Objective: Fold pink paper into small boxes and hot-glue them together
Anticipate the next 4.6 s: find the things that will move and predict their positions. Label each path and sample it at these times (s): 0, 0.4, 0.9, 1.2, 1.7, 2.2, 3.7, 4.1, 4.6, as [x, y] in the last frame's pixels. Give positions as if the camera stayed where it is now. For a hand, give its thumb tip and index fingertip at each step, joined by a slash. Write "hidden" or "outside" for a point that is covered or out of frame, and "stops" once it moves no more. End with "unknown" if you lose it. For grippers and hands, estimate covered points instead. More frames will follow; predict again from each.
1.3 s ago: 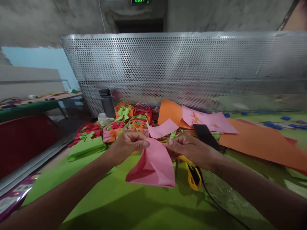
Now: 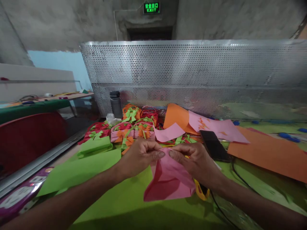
folded pink paper box: [169, 178] [172, 184] [168, 184] [170, 186] [168, 171] [169, 182] [161, 189] [157, 197] [151, 171]
left hand: [165, 155]/[165, 160] [168, 155]/[166, 163] [165, 156]/[162, 167] [164, 149]/[160, 166] [169, 158]/[166, 152] [168, 163]/[168, 164] [154, 177]/[150, 192] [152, 181]/[138, 198] [150, 168]/[141, 184]
right hand: [170, 153]/[179, 165] [172, 155]/[181, 164] [168, 168]/[181, 170] [166, 163]/[180, 169] [168, 155]/[177, 163] [168, 157]/[173, 165] [163, 163]/[167, 170] [159, 170]/[159, 171] [155, 199]/[152, 188]

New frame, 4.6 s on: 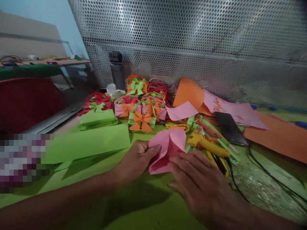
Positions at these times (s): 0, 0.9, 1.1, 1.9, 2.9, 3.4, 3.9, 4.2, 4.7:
folded pink paper box: [167, 150] [172, 154] [170, 154] hidden [184, 160] [196, 150] [191, 133] [190, 128] [194, 134]
right hand: [174, 179]/[168, 168] [171, 180]/[170, 184] [176, 200]/[173, 189] [202, 131]/[191, 131] [198, 145]/[206, 156] [218, 132]/[211, 151] [231, 131]/[208, 144] [222, 137]/[210, 138] [207, 139]/[202, 139]

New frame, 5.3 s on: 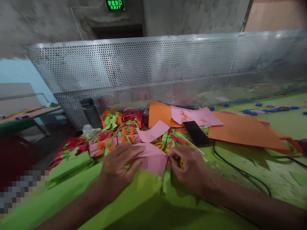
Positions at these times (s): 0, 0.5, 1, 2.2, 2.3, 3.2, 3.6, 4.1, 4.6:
folded pink paper box: [153, 159] [153, 164] [154, 170] [158, 179] [158, 181] [152, 185] [157, 186] [156, 166] [163, 187]
left hand: [142, 156]/[146, 151] [143, 168]/[151, 167] [141, 170]/[152, 170] [149, 177]/[155, 179] [150, 176]/[155, 178] [149, 164]/[151, 171] [150, 168]/[158, 174] [147, 173]/[156, 176] [154, 168]/[156, 169]
right hand: [174, 159]/[172, 164] [173, 161]/[171, 167] [166, 164]/[163, 164] [169, 174]/[165, 178] [168, 174]/[165, 179] [161, 172]/[172, 181] [164, 176]/[164, 180] [168, 178]/[165, 187] [165, 173]/[165, 177]

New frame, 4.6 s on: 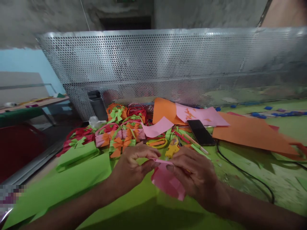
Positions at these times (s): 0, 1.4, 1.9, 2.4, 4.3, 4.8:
folded pink paper box: [168, 179] [166, 185] [175, 199] [172, 203] [149, 126] [156, 129]
left hand: [160, 161]/[161, 161] [164, 162]/[162, 157] [164, 156]/[157, 167] [159, 166]/[154, 175] [132, 128]/[132, 129] [138, 132]/[138, 135]
right hand: [170, 166]/[170, 170] [172, 155]/[186, 168] [168, 158]/[181, 164] [159, 163]/[177, 168] unknown

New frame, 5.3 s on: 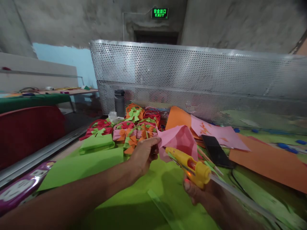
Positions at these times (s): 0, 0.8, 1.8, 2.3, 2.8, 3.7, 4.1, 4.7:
folded pink paper box: [178, 141] [178, 141] [178, 141] [177, 139] [168, 136] [174, 148] [188, 194] [189, 208]
yellow hot glue gun: [190, 166] [189, 166] [188, 166] [189, 164] [208, 166] [198, 168] [194, 169] [194, 169]
left hand: [161, 141]/[158, 144] [161, 140]/[159, 143] [162, 141]/[160, 144] [161, 139]/[159, 143] [155, 134]/[153, 136] [160, 135]/[159, 137] [175, 161]/[173, 166] [179, 166]/[177, 174]
right hand: [184, 178]/[186, 181] [184, 179]/[201, 205] [180, 180]/[196, 201] [182, 177]/[195, 195] [194, 170]/[195, 156] [193, 166]/[192, 157] unknown

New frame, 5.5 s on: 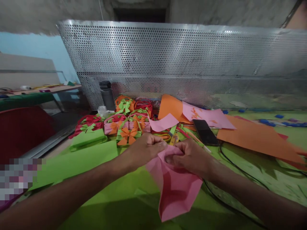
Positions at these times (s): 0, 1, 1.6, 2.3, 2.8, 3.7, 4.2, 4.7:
folded pink paper box: [176, 182] [173, 170] [171, 177] [170, 179] [172, 182] [170, 172] [169, 168] [174, 153]
left hand: [168, 145]/[166, 156] [169, 156]/[170, 154] [169, 159]/[172, 162] [170, 161]/[175, 165] [168, 161]/[174, 167] [168, 151]/[168, 158] [163, 133]/[161, 145] [146, 132]/[148, 145]
right hand: [169, 161]/[179, 162] [172, 152]/[180, 158] [173, 152]/[173, 156] [171, 153]/[173, 159] [170, 146]/[180, 160] [172, 151]/[173, 155] [171, 143]/[181, 153] [178, 136]/[177, 143]

